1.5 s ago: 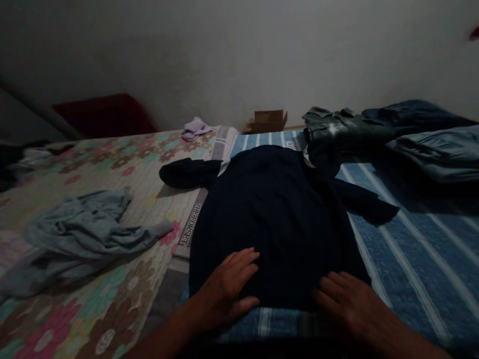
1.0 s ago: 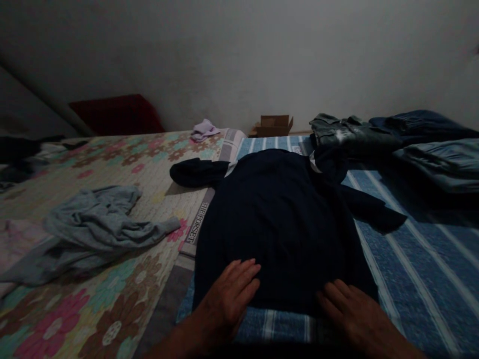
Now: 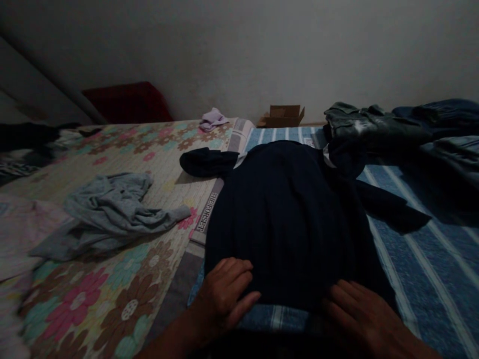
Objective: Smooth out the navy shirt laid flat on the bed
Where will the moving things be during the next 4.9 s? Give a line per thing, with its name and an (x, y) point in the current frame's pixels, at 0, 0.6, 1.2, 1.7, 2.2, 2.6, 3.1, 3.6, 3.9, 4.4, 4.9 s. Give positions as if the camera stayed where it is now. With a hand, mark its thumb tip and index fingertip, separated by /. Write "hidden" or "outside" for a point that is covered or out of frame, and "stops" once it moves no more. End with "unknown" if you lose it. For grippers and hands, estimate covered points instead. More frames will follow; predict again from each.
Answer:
navy long-sleeved shirt: (290, 215) (286, 216) (285, 212) (285, 210) (286, 207) (282, 212) (282, 212) (283, 214) (282, 214) (281, 214) (278, 201)
left hand: (254, 290)/(255, 282) (212, 259)/(208, 246) (206, 258)/(207, 258) unknown
right hand: (331, 311)/(324, 314) (293, 325)/(276, 283) (286, 290)/(273, 279) (281, 283)/(271, 275) (316, 263)/(308, 245) (346, 193)/(351, 205) (356, 200)/(354, 207) (356, 201)/(355, 208) (354, 200)/(353, 207) (354, 200)/(353, 206) (355, 186)/(356, 195)

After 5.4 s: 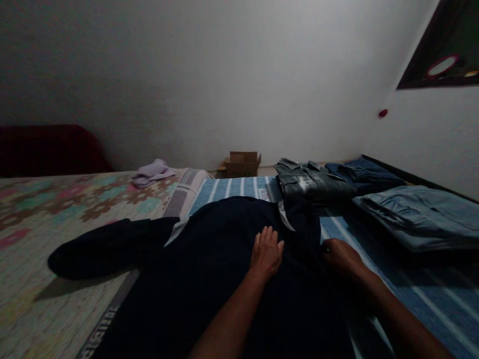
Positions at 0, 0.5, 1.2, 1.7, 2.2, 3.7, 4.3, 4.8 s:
navy long-sleeved shirt: (236, 284) (237, 283) (239, 284) (237, 280) (239, 278) (243, 276) (242, 278) (242, 281)
left hand: (282, 243)/(277, 234) (283, 243)/(278, 233) (290, 249)/(281, 234) (281, 230)/(272, 219) (243, 209)/(242, 205) (256, 212)/(257, 210) (256, 208)/(256, 207) (253, 205)/(254, 203)
right hand: (325, 253)/(324, 256) (383, 175)/(384, 179) (389, 198)/(389, 199) (305, 220)/(304, 221) (274, 237)/(273, 226) (242, 235)/(244, 228) (243, 235)/(244, 225) (243, 235)/(245, 222)

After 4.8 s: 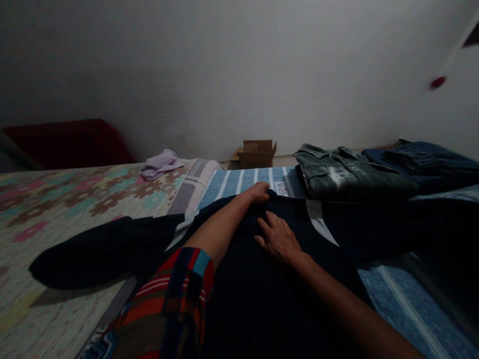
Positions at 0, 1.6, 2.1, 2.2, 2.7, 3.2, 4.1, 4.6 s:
left hand: (268, 200)/(270, 197) (234, 208)/(235, 205) (241, 200)/(240, 198) (246, 192)/(243, 192) (248, 190)/(241, 196) (233, 207)/(237, 201) (230, 205)/(231, 201) (225, 211)/(231, 207)
right hand: (257, 238)/(259, 221) (246, 243)/(244, 226) (246, 243)/(243, 225) (246, 243)/(243, 223) (245, 242)/(244, 226) (246, 242)/(245, 226) (247, 242)/(246, 229) (251, 208)/(250, 208)

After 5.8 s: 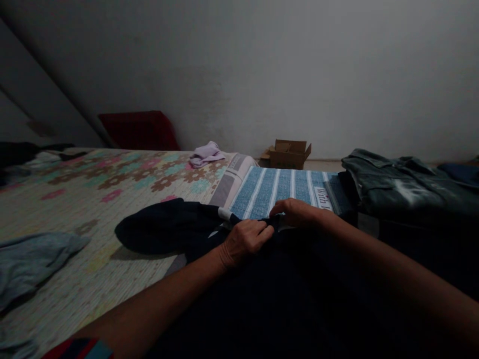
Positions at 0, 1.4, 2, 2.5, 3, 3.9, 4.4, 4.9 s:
navy long-sleeved shirt: (277, 304) (277, 303) (275, 294) (276, 294) (277, 292) stops
left hand: (268, 236)/(271, 235) (258, 233)/(270, 225) (263, 202)/(269, 201) (266, 197)/(273, 197) (262, 200)/(265, 198) (279, 218)/(275, 209) (287, 222)/(282, 205) (294, 219)/(283, 208)
right hand: (283, 221)/(269, 219) (284, 220)/(275, 214) (285, 207)/(283, 211) (286, 207)/(286, 209) (281, 200)/(284, 201) (306, 206)/(308, 204) (307, 197)/(304, 194) (308, 200)/(310, 193)

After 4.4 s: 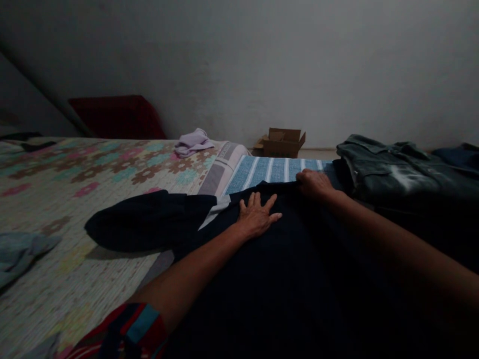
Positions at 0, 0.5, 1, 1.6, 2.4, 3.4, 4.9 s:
left hand: (281, 214)/(276, 196) (287, 210)/(276, 199) (294, 212)/(290, 202) (310, 184)/(303, 188) (313, 189)/(304, 190) (309, 181)/(303, 182) (300, 194)/(303, 197)
right hand: (301, 187)/(298, 184) (301, 190)/(304, 183) (306, 193)/(301, 185) (309, 189)/(305, 176) (309, 189)/(308, 180) (313, 197)/(309, 191) (314, 194)/(312, 192)

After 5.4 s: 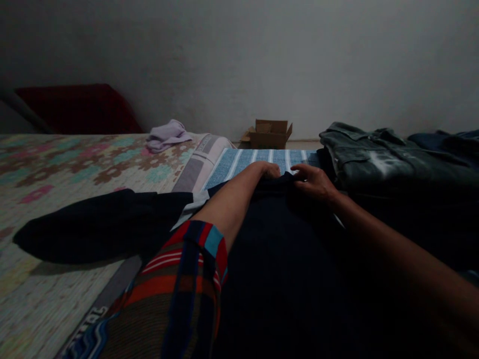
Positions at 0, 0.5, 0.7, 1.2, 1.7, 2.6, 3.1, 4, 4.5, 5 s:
navy long-sleeved shirt: (260, 281) (260, 280) (260, 281) (261, 280) (261, 280) (259, 278) (259, 284) (257, 311) (253, 274) (251, 276)
left hand: (277, 185)/(279, 187) (277, 182)/(279, 184) (279, 179)/(270, 182) (272, 174)/(261, 172) (267, 172)/(261, 169) (267, 207)/(256, 189) (266, 207)/(255, 188) (283, 214)/(278, 201) (306, 208)/(300, 197) (318, 211)/(301, 193)
right hand: (295, 185)/(288, 171) (285, 177)/(289, 183) (287, 175)/(292, 183) (285, 175)/(289, 181) (284, 176)/(288, 180) (268, 194)/(268, 190) (271, 222)/(276, 204) (360, 257)/(354, 248) (317, 196)/(312, 193) (316, 189)/(312, 184)

